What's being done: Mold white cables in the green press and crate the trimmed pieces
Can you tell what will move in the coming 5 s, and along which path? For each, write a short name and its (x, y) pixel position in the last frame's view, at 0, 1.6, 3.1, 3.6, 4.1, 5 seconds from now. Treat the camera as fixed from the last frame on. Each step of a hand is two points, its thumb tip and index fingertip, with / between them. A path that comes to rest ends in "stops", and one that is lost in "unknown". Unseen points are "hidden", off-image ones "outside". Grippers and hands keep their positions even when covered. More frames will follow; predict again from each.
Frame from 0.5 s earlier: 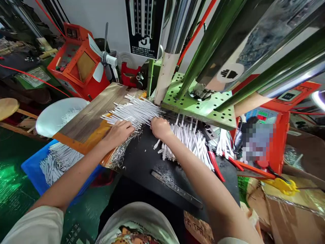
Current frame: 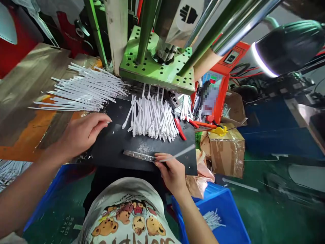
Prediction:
slotted metal fixture bar: (143, 157) (133, 151) (136, 153) (135, 152) (135, 152) (133, 118)
slotted metal fixture bar: hidden hidden (158, 73) (159, 75) (160, 77) (145, 157)
white plastic molding runner: hidden hidden (158, 70) (159, 73) (160, 75) (146, 155)
flat white cable: (144, 90) (144, 90) (144, 90) (144, 84) (143, 87) (136, 169)
flat white cable: (149, 91) (149, 91) (149, 91) (150, 86) (151, 88) (146, 171)
flat white cable: (158, 93) (158, 93) (158, 93) (159, 87) (163, 92) (166, 172)
flat white cable: (162, 94) (162, 94) (162, 94) (164, 87) (170, 95) (174, 177)
flat white cable: hidden hidden (123, 164) (128, 154) (128, 154) (104, 141)
flat white cable: hidden (132, 161) (132, 161) (132, 161) (132, 161) (115, 147)
flat white cable: (179, 154) (150, 164) (150, 164) (150, 164) (150, 164) (132, 155)
flat white cable: hidden hidden (157, 168) (159, 161) (159, 161) (156, 152)
left hand: (106, 124)/(109, 124) (70, 116)/(72, 116) (124, 154)/(128, 154) (143, 67)/(150, 60) (142, 73)/(147, 69) (109, 116)/(116, 112)
right hand: (159, 162)/(157, 162) (119, 119)/(116, 120) (154, 152)/(146, 150) unknown

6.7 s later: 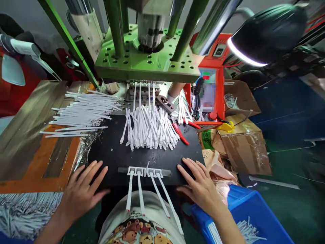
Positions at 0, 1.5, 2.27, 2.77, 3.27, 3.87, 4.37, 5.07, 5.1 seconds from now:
slotted metal fixture bar: (145, 172) (146, 169) (144, 171) (144, 171) (144, 171) (144, 171) (144, 171) (138, 171) (142, 170)
white plastic molding runner: (146, 169) (145, 167) (149, 160) (169, 164) hidden hidden hidden hidden hidden
flat white cable: hidden hidden hidden hidden hidden hidden hidden (92, 191) (100, 195)
left hand: (103, 185)/(108, 169) (120, 170)/(126, 170) (132, 150)/(141, 148) unknown
right hand: (182, 180)/(177, 167) (158, 158)/(152, 164) (166, 137)/(156, 136) (205, 163)/(199, 153) (230, 180)/(227, 171) (160, 135)/(165, 144) (115, 128)/(118, 130) (157, 166)/(152, 167) (157, 168)/(153, 169)

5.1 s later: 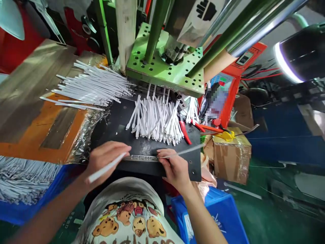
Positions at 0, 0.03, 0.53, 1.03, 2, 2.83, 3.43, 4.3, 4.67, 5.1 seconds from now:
slotted metal fixture bar: hidden hidden hidden hidden (168, 72) (166, 78) (165, 80) (143, 157) stops
slotted metal fixture bar: (142, 159) (145, 158) (149, 158) (147, 158) (147, 158) (148, 158) (148, 158) (126, 121) (160, 85) hidden
white plastic molding runner: hidden hidden hidden hidden (169, 69) (167, 75) (167, 78) (145, 155) stops
flat white cable: (149, 91) (149, 91) (149, 91) (149, 91) (149, 91) (152, 83) (149, 91) (137, 175) stops
flat white cable: (154, 92) (154, 92) (154, 92) (154, 92) (154, 92) (157, 85) (157, 92) (149, 174) stops
flat white cable: (164, 95) (164, 95) (164, 95) (164, 95) (164, 95) (166, 87) (171, 98) (170, 177) stops
flat white cable: (168, 96) (168, 96) (168, 96) (168, 96) (168, 96) (171, 89) (177, 101) (177, 181) stops
flat white cable: hidden hidden hidden hidden (124, 165) (135, 172) (135, 172) (87, 153) (145, 95) (149, 90)
flat white cable: (107, 168) (112, 174) (155, 179) (150, 177) (150, 177) (150, 177) (150, 177) (105, 157) (154, 94) (157, 89)
flat white cable: (183, 152) (182, 157) (164, 186) (162, 181) (162, 181) (162, 181) (162, 181) (128, 164) (167, 98) (169, 92)
flat white cable: hidden hidden hidden hidden (172, 178) (166, 179) (166, 179) (134, 164) (171, 101) (173, 95)
left hand: (127, 152)/(131, 149) (132, 156)/(136, 153) (144, 162)/(147, 162) (100, 107)/(98, 108) (133, 159)/(138, 159) (149, 70)/(152, 66) (153, 77)/(157, 70) (103, 118)/(107, 116) (143, 83)/(148, 79) unknown
right hand: (162, 157)/(157, 157) (162, 159)/(157, 159) (159, 164)/(152, 162) (114, 99)/(118, 96) (163, 163)/(158, 163) (178, 72)/(176, 70) (186, 88)/(178, 86) (175, 160)/(167, 152) (175, 93)/(169, 86) unknown

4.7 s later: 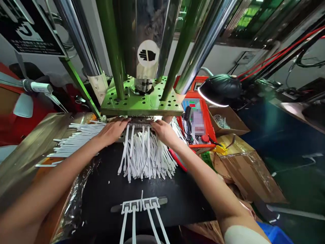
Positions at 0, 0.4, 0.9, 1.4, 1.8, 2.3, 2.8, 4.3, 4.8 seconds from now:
white plastic molding runner: (141, 201) (141, 201) (141, 201) (141, 201) (141, 201) (141, 201) (141, 201) (158, 181) (238, 188)
flat white cable: (126, 139) (130, 133) (133, 128) stops
flat white cable: (133, 138) (135, 132) (137, 127) stops
flat white cable: (143, 138) (144, 133) (145, 127) stops
flat white cable: (149, 139) (149, 133) (149, 128) stops

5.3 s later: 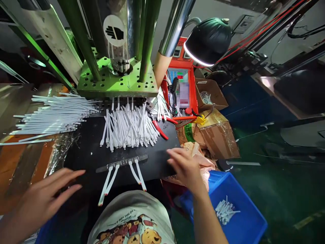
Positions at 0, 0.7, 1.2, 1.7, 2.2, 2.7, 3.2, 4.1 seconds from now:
flat white cable: hidden hidden hidden outside (106, 168) (118, 181) (115, 177) (115, 177)
flat white cable: hidden hidden hidden (116, 152) (132, 168) (131, 183) (129, 181) (129, 181)
right hand: (174, 159)/(170, 152) (131, 124)/(138, 128) (67, 130)/(69, 129) (120, 149)/(117, 151) (130, 167)/(125, 166) (133, 166)/(123, 168) (84, 135)/(84, 135) (136, 165)/(131, 166)

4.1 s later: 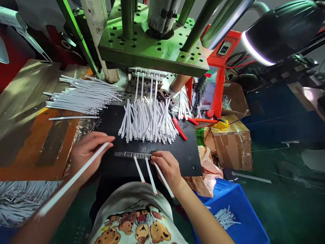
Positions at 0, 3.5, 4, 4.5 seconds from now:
slotted metal fixture bar: (136, 156) hidden hidden (148, 76)
flat white cable: (139, 170) (144, 87) (145, 85) (149, 88)
flat white cable: (151, 176) (154, 88) (155, 85) (158, 89)
flat white cable: (74, 179) (140, 85) (138, 86) (144, 88)
flat white cable: (164, 180) (160, 87) (163, 87) (164, 90)
left hand: (111, 143)/(113, 138) (131, 82)/(137, 78) (131, 87)/(141, 77) (97, 168)/(109, 156)
right hand: (155, 161)/(150, 161) (159, 76)/(158, 70) (162, 95)/(156, 86) (180, 169)/(178, 156)

